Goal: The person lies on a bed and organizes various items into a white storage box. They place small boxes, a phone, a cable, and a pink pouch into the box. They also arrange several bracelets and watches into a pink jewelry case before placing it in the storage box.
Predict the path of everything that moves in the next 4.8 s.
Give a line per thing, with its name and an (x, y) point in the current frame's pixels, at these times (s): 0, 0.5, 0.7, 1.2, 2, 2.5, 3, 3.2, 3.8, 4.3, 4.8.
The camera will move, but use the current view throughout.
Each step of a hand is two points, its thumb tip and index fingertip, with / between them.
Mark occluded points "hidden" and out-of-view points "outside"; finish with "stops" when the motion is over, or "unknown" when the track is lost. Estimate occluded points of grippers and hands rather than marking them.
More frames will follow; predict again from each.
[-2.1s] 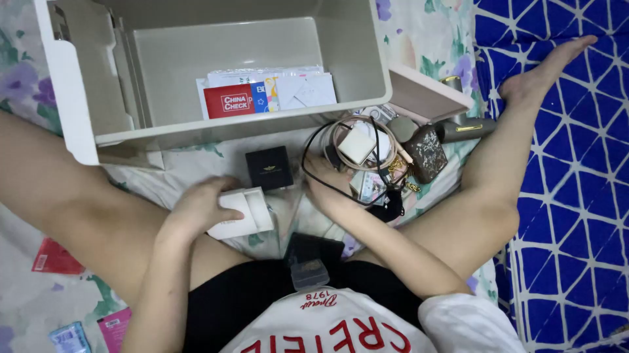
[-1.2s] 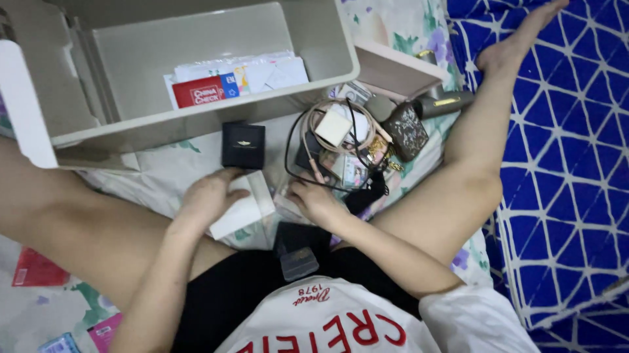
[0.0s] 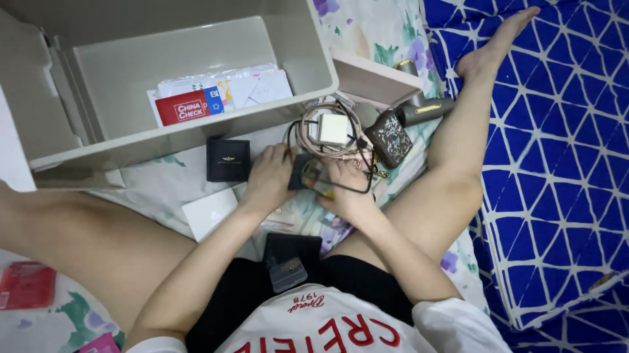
large white storage box: (165, 71) (165, 71) (167, 71) (162, 61) (163, 49) stops
dark gray square box: (300, 172) (287, 176) (287, 176) (287, 176) (287, 176) (287, 176) (287, 176) (287, 176) hidden hidden (275, 178)
cream Pandora ring box: (333, 129) (333, 129) (333, 129) (331, 133) (328, 139) (320, 151) (280, 168) (295, 172) (283, 173) (282, 173) (162, 171)
clear gold-tinted box: (318, 179) (353, 161) (280, 41) (262, 98) (266, 90) stops
left hand: (293, 191)/(295, 153) (231, 128)/(225, 101) (227, 140)/(231, 118) (218, 134)/(222, 104) (293, 203)/(296, 155) (305, 188)/(284, 134) (282, 193)/(267, 146) (226, 172)/(235, 136) (277, 201)/(269, 147) (278, 194)/(278, 151) (152, 184)/(141, 153)
right hand: (323, 201)/(327, 158) (378, 200)/(339, 143) (280, 82)/(272, 10) (259, 86)/(252, 65) (328, 169)/(328, 136) (323, 162)/(315, 132) (311, 154)/(277, 156) (314, 157)/(282, 153) (316, 163)/(287, 146) (299, 166)/(283, 163) (263, 187)/(257, 145)

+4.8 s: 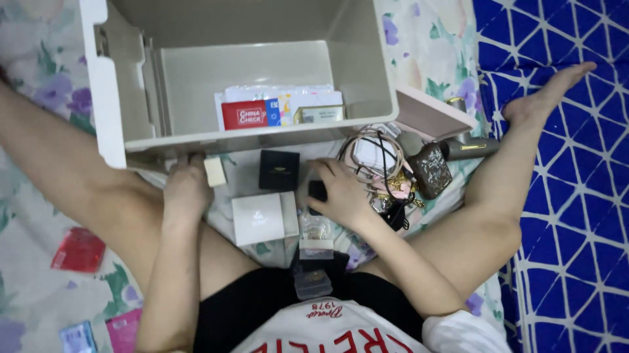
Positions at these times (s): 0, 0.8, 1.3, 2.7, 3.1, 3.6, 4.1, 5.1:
black box with gold logo: (279, 170) (292, 150) (308, 38) (318, 59) stops
dark gray square box: (316, 194) (331, 196) (331, 196) (364, 56) (330, 31) (326, 40) stops
cream Pandora ring box: (213, 172) (204, 167) (187, 155) (255, 28) (282, 38) (283, 44) (346, 23) (337, 23)
rounded green jewelry case: hidden hidden hidden hidden hidden hidden (421, 147) (340, 189)
left hand: (204, 182)/(200, 153) (278, 188)/(265, 128) (221, 168)/(222, 152) (262, 64)/outside (281, 67)/(267, 17) (286, 74)/(273, 24) (334, 46)/(336, 21) (323, 178)/(343, 178)
right hand: (307, 202)/(308, 162) (309, 186)/(278, 105) (306, 67)/(326, 13) (357, 47)/(361, 33) (320, 43)/(354, 17) (341, 1)/(361, 7) (476, 142)/(475, 134) (360, 212)/(351, 174)

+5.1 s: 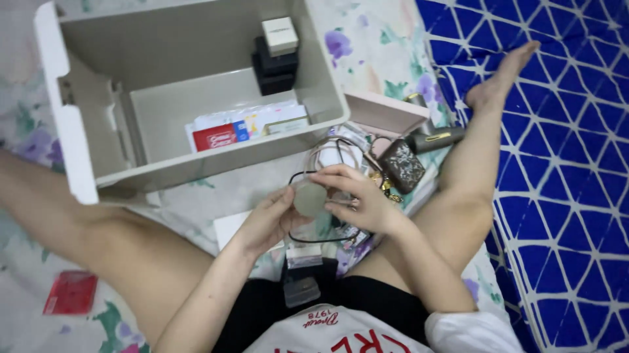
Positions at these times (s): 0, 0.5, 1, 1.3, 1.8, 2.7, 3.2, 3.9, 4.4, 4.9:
large white storage box: (197, 98) (197, 98) (197, 98) (197, 98) (197, 98) (197, 98) (197, 98) (197, 98) (197, 98) (183, 91)
rounded green jewelry case: (310, 198) (302, 201) (304, 208) (312, 215) (297, 205) (279, 203) (300, 212) (300, 211) (284, 124) (289, 23)
left hand: (289, 189)/(312, 187) (303, 228)/(272, 173) (302, 233)/(297, 196) (307, 244)/(306, 202) (291, 233)/(287, 193) (278, 231)/(268, 188) (295, 247)/(287, 199) (291, 241)/(286, 198) (254, 185)/(256, 149) (253, 164)/(236, 130)
right hand: (326, 216)/(310, 181) (297, 224)/(308, 190) (306, 238)/(288, 192) (317, 194)/(296, 181) (314, 192)/(298, 174) (317, 208)/(312, 197) (294, 233)/(292, 214) (291, 232)/(289, 180) (291, 141)/(282, 107) (290, 36)/(288, 7)

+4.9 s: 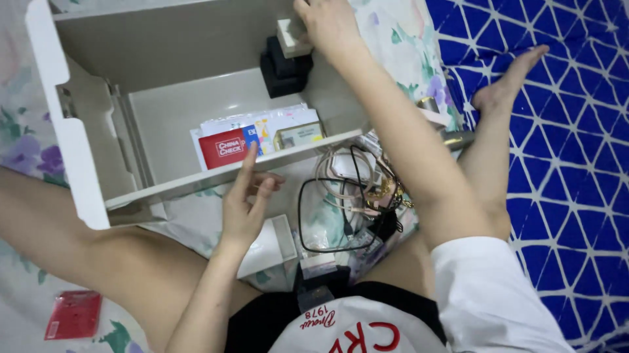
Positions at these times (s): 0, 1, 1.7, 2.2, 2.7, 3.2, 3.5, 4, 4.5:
large white storage box: (197, 103) (235, 104) (229, 108) (204, 96) stops
cream Pandora ring box: (292, 38) (292, 38) (292, 38) (292, 38) (310, 116) (305, 54) (294, 62) (299, 92) (297, 110)
rounded green jewelry case: (301, 24) (321, 138) (321, 138) (321, 138) (321, 138) (321, 138) (321, 138) (321, 138) (328, 143)
dark glittery case: (423, 176) (443, 159) (260, 92) (300, 125) (295, 141) (301, 128) stops
left hand: (272, 181)/(254, 145) (336, 203)/(349, 188) (253, 97)/(245, 76) (295, 138)/(289, 111) (299, 141)/(291, 108) (288, 116)/(288, 87) (283, 117)/(288, 105) (268, 107)/(270, 110) (328, 156)/(330, 139)
right hand: (303, 40)/(303, 9) (424, 183)/(437, 133) (320, 162)/(327, 159) (306, 171)/(311, 158) (318, 120)/(307, 102) (308, 57)/(294, 28) (293, 66)/(277, 45) (312, 93)/(298, 77) (300, 99)/(298, 97)

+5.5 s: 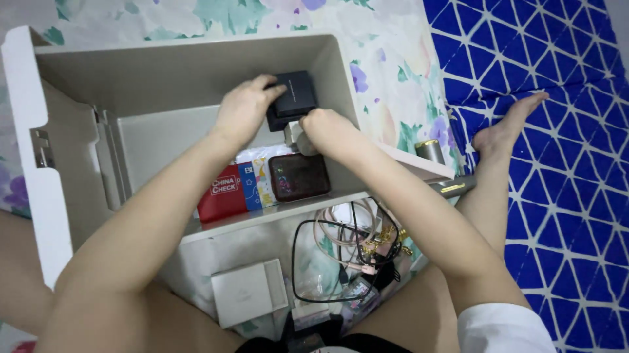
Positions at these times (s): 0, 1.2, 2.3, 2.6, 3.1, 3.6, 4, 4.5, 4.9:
rounded green jewelry case: (308, 144) (296, 130) (300, 84) stops
gray and white blister pack: hidden hidden hidden hidden (374, 192) (374, 192) (374, 192) (361, 211) (387, 216)
white charger with pink cable: (351, 218) (351, 218) (351, 218) (351, 218) (351, 218) (347, 217) (363, 224) (300, 262) (304, 277)
left hand: (267, 102)/(281, 87) (295, 193)/(283, 154) (285, 128)/(276, 108) (279, 136)/(281, 129) (286, 153)/(283, 146) (400, 230)/(406, 222) (374, 239)/(381, 213) (330, 286)/(319, 282) (348, 246)/(339, 223)
right hand: (315, 139)/(311, 130) (314, 137)/(301, 120) (312, 82)/(304, 71) (339, 92)/(341, 61) (453, 204)/(453, 193) (401, 222)/(397, 207) (398, 214)/(398, 205) (371, 200)/(378, 190) (407, 208)/(406, 200)

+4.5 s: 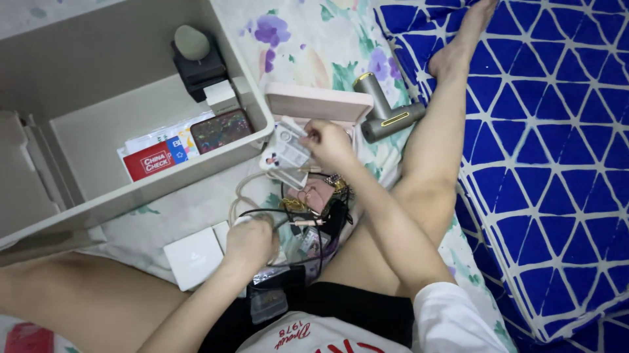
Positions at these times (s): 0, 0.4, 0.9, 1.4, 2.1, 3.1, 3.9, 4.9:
large white storage box: (118, 118) (118, 118) (118, 118) (118, 118) (108, 119) (108, 129) stops
gray and white blister pack: (287, 155) (297, 150) (193, 222) (150, 241) stops
small pink pouch: (316, 194) (316, 194) (316, 194) (316, 194) (316, 194) (311, 190) (281, 179) (248, 197)
white charger with pink cable: (251, 218) (256, 232) stops
left hand: (274, 232)/(264, 231) (264, 186)/(253, 167) (176, 213)/(172, 205) (153, 184)/(134, 159) (160, 201)/(161, 175) (201, 209)/(199, 196) (274, 196)/(274, 185) (229, 201)/(241, 192)
right hand: (301, 144)/(309, 133) (325, 141)/(325, 133) (293, 150)/(290, 141) (284, 153)/(282, 145) (177, 143)/(173, 138) (313, 193)/(303, 181) (294, 189)/(289, 176) (256, 221)/(249, 209)

